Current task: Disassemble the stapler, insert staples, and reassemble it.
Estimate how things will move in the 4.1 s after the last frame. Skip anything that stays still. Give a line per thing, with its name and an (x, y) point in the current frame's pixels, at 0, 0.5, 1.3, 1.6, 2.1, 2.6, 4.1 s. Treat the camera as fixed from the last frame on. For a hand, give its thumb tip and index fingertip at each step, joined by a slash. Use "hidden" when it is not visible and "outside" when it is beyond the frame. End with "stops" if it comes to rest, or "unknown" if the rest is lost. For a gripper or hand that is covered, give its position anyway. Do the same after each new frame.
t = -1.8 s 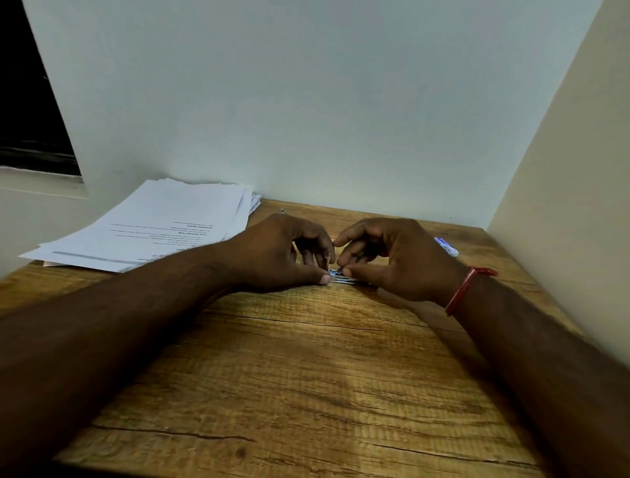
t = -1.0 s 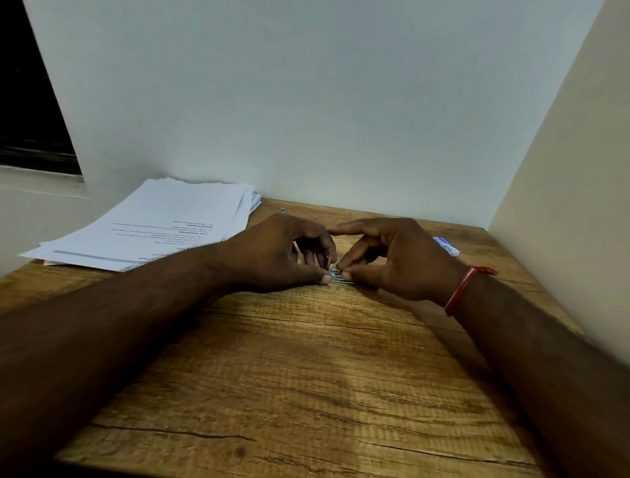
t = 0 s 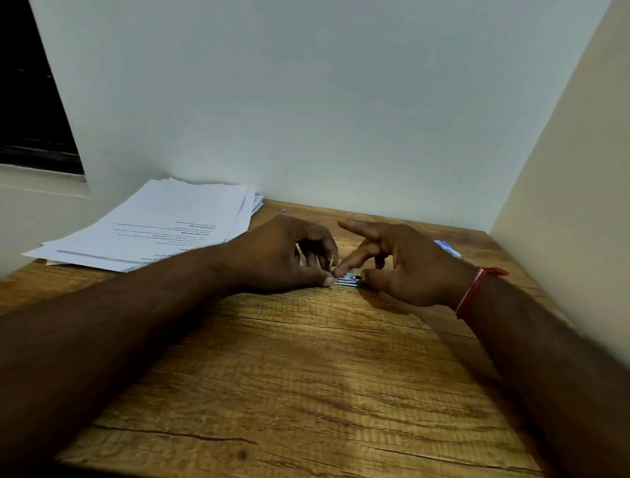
small metal stapler with blue tips: (345, 280) (345, 279) (345, 279) (348, 278) (348, 278) (342, 276) (350, 245)
left hand: (331, 281)/(331, 263) (331, 280)/(326, 266) (333, 274)/(334, 251) (334, 273)/(334, 256) (336, 274)/(350, 271) (329, 284)/(332, 270) (336, 264)/(339, 218)
right hand: (364, 275)/(339, 217) (372, 271)/(353, 214) (365, 292)/(355, 260) (365, 288)/(358, 268) (361, 287)/(356, 268) (360, 283)/(357, 272) (358, 238)/(350, 220)

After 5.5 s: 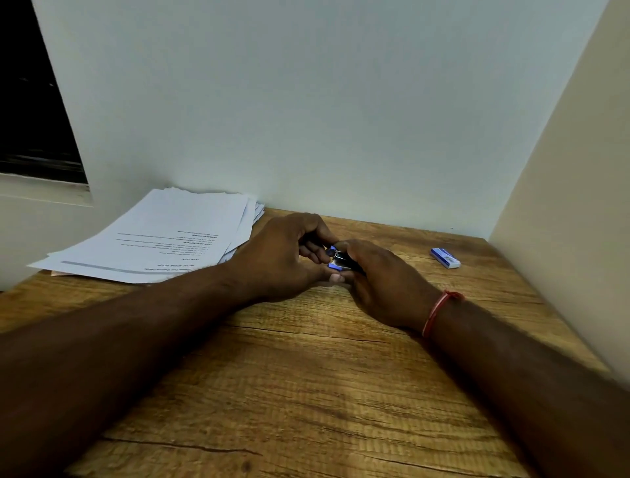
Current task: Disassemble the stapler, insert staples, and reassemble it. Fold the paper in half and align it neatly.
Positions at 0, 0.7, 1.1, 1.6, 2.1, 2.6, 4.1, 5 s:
small metal stapler with blue tips: (342, 260) (341, 259) (342, 259) (341, 257) (397, 246) (403, 252) stops
printed white paper sheet: (159, 235) (159, 235) (159, 235) (159, 235) (159, 235) (192, 236) (178, 239) (173, 234)
left hand: (336, 278)/(333, 245) (335, 273)/(333, 247) (331, 270)/(330, 245) (336, 271)/(335, 242) (315, 251)/(313, 216) (230, 235)/(186, 232) (223, 259)/(193, 248) (196, 229)/(183, 231)
right hand: (338, 277)/(335, 252) (337, 277)/(337, 250) (339, 277)/(338, 249) (338, 276)/(337, 249) (394, 255)/(395, 240) (400, 259)/(409, 256) (380, 258)/(401, 230) (379, 255)/(397, 226)

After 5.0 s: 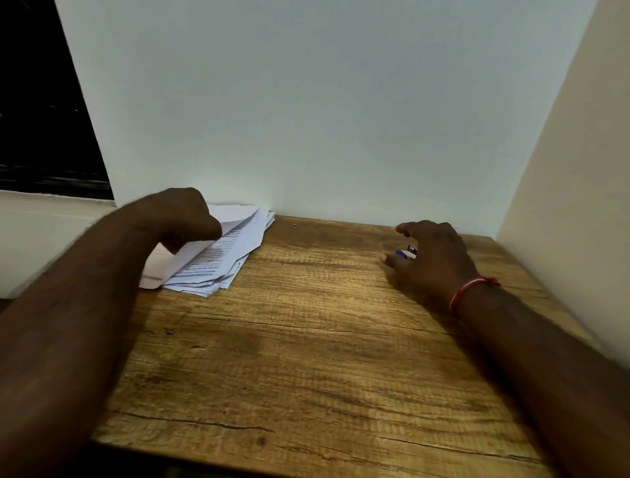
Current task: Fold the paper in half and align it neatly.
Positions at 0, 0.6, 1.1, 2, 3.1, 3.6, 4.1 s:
printed white paper sheet: (192, 241) (284, 291) (321, 273) (351, 233) (350, 220) (347, 219) (328, 264)
left hand: (212, 236)/(201, 239) (325, 278)/(311, 283) (313, 210)/(310, 217) (288, 222)/(274, 167) (292, 231)/(295, 223) (289, 197)/(290, 210) (298, 209)/(291, 214)
right hand: (383, 256)/(400, 228) (365, 221)/(353, 245) (367, 254)/(363, 241) (392, 232)/(390, 228) (382, 254)/(377, 227) unknown

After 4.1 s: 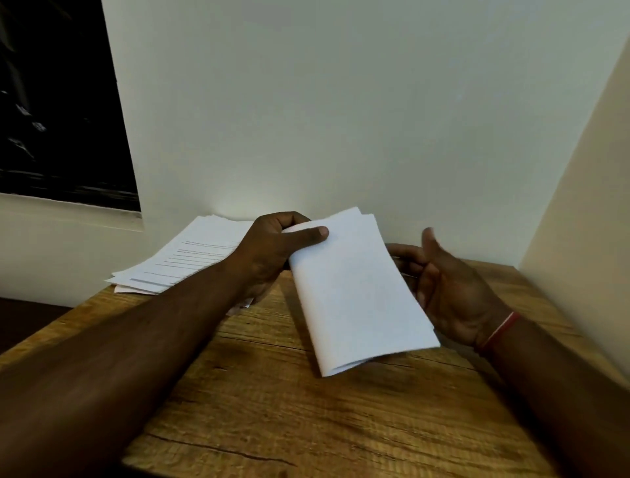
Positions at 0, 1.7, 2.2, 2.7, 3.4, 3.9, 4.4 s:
printed white paper sheet: (356, 291) (352, 309) (348, 310) (347, 294) (370, 242) (369, 245) (370, 251)
left hand: (323, 232)/(315, 235) (370, 262)/(358, 264) (363, 268)/(368, 264) (357, 261)/(359, 254) (361, 243)/(345, 205) (369, 256)/(344, 215) (367, 263)/(348, 224)

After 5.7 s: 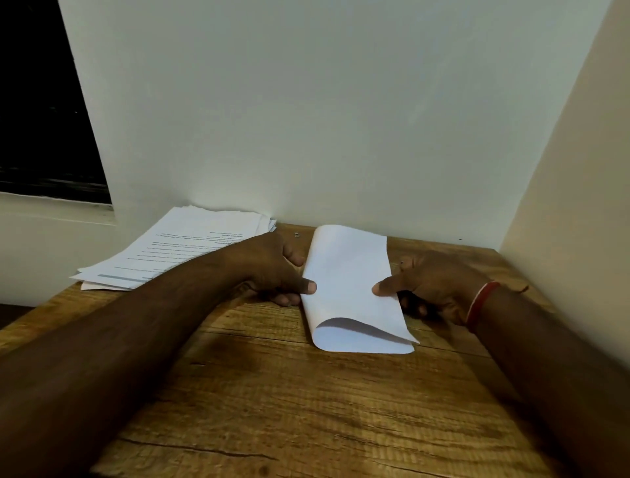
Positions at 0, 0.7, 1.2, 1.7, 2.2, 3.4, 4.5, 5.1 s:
printed white paper sheet: (352, 288) (353, 298) (352, 300) (354, 299) (351, 274) (351, 292) (356, 293) (359, 253)
left hand: (311, 290)/(301, 266) (307, 296)/(297, 292) (310, 318)/(301, 297) (317, 334)/(299, 300) (316, 347)/(296, 308) (287, 329)/(288, 292) (327, 268)/(322, 271) (325, 240)/(319, 241)
right hand: (375, 291)/(388, 294) (375, 305)/(392, 301) (377, 302)/(398, 300) (345, 297)/(357, 277) (303, 326)/(294, 309) (311, 331)/(306, 329) (317, 319)/(316, 290) (374, 249)/(378, 241)

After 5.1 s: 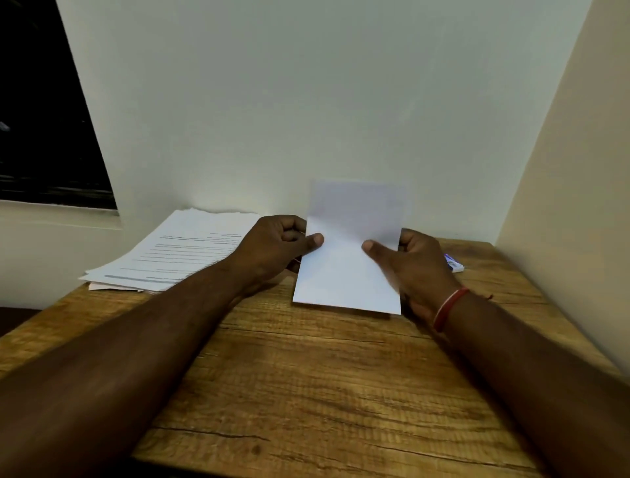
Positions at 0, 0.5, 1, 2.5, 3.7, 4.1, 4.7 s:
printed white paper sheet: (351, 248) (370, 219) (355, 238) (322, 291) (324, 272) (348, 273) (344, 266)
left hand: (318, 237)/(313, 238) (311, 242)/(317, 217) (315, 216)/(313, 228) (341, 236)/(333, 242) (339, 218)/(335, 207) (336, 211)/(315, 233) (352, 229)/(347, 225)
right hand: (366, 244)/(370, 236) (381, 246)/(378, 233) (357, 274)/(346, 273) (363, 240)/(351, 231) (357, 232)/(355, 240) (369, 228)/(371, 238) (374, 224)/(374, 235)

